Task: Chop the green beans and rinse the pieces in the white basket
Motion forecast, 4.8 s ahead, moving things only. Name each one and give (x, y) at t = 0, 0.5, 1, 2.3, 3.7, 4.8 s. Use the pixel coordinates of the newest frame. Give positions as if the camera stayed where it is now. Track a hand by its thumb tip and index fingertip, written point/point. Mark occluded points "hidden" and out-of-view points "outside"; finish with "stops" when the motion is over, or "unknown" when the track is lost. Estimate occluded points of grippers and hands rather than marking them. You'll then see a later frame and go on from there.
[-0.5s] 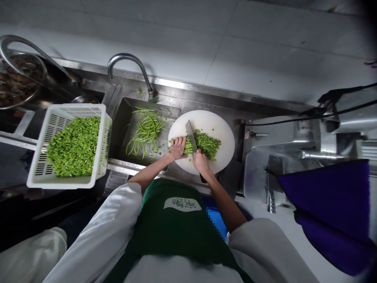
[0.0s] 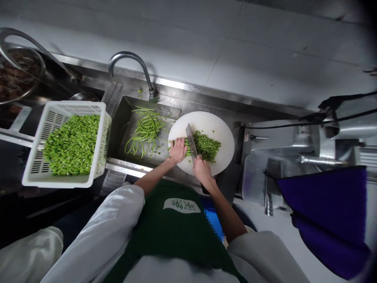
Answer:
left hand: (186, 146)/(183, 138) (189, 153)/(182, 137) (189, 154)/(188, 136) (187, 145)/(183, 135) (187, 147)/(184, 139) (188, 153)/(180, 140)

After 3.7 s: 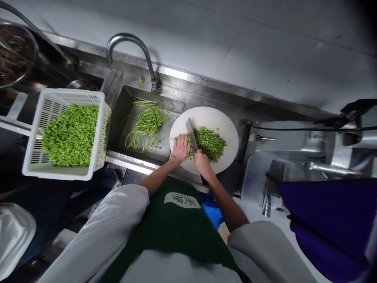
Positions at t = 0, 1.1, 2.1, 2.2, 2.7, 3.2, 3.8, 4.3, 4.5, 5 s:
steel cleaver with black handle: (192, 137) (190, 137) (187, 138) (189, 138) (185, 139) (186, 139) (184, 139) (182, 143) (181, 140) (187, 141)
bundle of long green beans: (186, 143) (184, 145) (182, 145) (183, 146) (183, 148) stops
left hand: (189, 144)/(186, 135) (189, 151)/(182, 137) (184, 148)/(180, 137) (182, 147)/(178, 137) (184, 149)/(181, 140) (185, 149)/(183, 140) (184, 151)/(182, 141) (182, 153)/(179, 143) (183, 152)/(180, 142) (186, 154)/(183, 143)
right hand: (196, 155)/(197, 155) (195, 153)/(196, 152) (194, 154)/(195, 153) (196, 155)/(197, 155) (191, 156)/(192, 155) (192, 153)/(194, 153) (191, 157)/(192, 155) (191, 159)/(192, 158) (188, 157)/(189, 156) (194, 156)/(195, 156)

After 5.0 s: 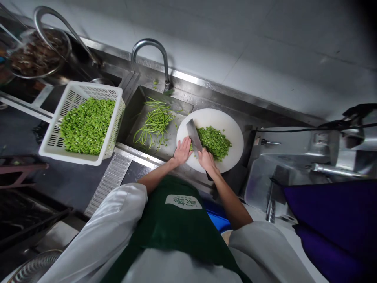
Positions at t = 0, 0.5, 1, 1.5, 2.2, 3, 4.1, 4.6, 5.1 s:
steel cleaver with black handle: (194, 138) (191, 137) (187, 138) (185, 137) (185, 136) (184, 135) (220, 159) (225, 150) (235, 165)
left hand: (191, 151)/(190, 140) (191, 150)/(189, 140) (189, 152)/(187, 142) (185, 155)/(184, 145) (185, 158)/(185, 148) (183, 159)/(184, 148) (200, 150)/(204, 136) (205, 142)/(201, 131) (206, 150)/(199, 137)
right hand: (200, 153)/(201, 153) (196, 153)/(196, 153) (194, 153)/(195, 152) (192, 152)/(194, 151) (191, 151)/(193, 151) (188, 150)/(190, 150) (230, 178)/(231, 175) (223, 167)/(223, 165) (231, 175)/(231, 181)

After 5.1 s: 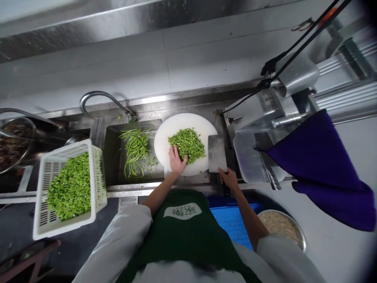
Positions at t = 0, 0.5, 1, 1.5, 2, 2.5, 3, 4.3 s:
steel cleaver with black handle: (217, 156) (200, 154) (198, 165) (197, 167) (137, 175) (83, 188) (184, 159) (191, 143)
pile of chopped green beans: (188, 145) (187, 143) (187, 144) (187, 145) (114, 166) (128, 170) (128, 170) (183, 141)
left hand: (185, 155)/(175, 146) (199, 158)/(190, 146) (199, 158)/(195, 149) (200, 158)/(196, 148) (137, 167)/(129, 159) (61, 192)/(66, 191) (86, 171)/(92, 166) (187, 152)/(179, 136)
right hand: (217, 167)/(222, 172) (197, 167)/(198, 169) (193, 171)/(197, 174) (191, 175)/(195, 176) (131, 190)/(142, 187) (97, 195)/(97, 198) (187, 178)/(192, 178) (197, 159)/(197, 157)

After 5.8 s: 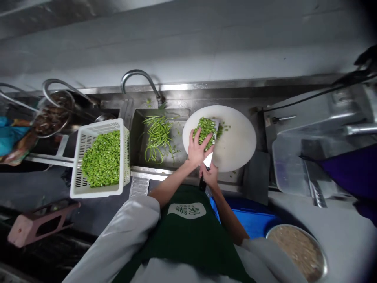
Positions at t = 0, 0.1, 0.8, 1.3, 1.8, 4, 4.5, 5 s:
steel cleaver with black handle: (209, 149) (189, 148) (153, 149) (236, 169) (236, 170) (103, 154) (179, 130) (221, 128)
pile of chopped green beans: (206, 132) (184, 131) (213, 129) (213, 129) (213, 129) hidden hidden hidden
left hand: (213, 145)/(211, 134) (190, 144)/(186, 133) (88, 165)/(93, 162) (91, 164)/(93, 161) (196, 134)/(194, 126) (94, 158)/(95, 149) (94, 156)/(98, 157) (213, 170)/(218, 169)
right hand: (200, 161)/(203, 168) (180, 162)/(185, 167) (144, 168)/(155, 170) (215, 181)/(224, 192) (230, 181)/(230, 189) (108, 165)/(108, 166) (181, 151)/(181, 142) (224, 146)/(225, 140)

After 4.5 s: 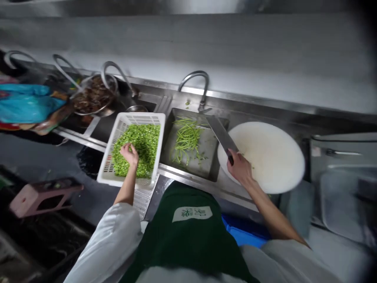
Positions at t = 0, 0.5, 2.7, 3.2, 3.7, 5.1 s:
steel cleaver with black handle: (223, 137) (267, 145) (269, 148) stops
loose whole green beans: (188, 136) (188, 136) (190, 137) (191, 150) (193, 157) (191, 154)
left hand: (134, 144)/(136, 145) (254, 187)/(259, 187) (191, 138)/(188, 136) (189, 149)/(188, 150) (191, 154)/(189, 155) (188, 149)/(185, 149)
right hand: (229, 160)/(228, 150) (271, 165)/(271, 159) (190, 139)/(194, 137) (196, 149)/(195, 149) (202, 157)/(202, 159) (199, 155)/(204, 157)

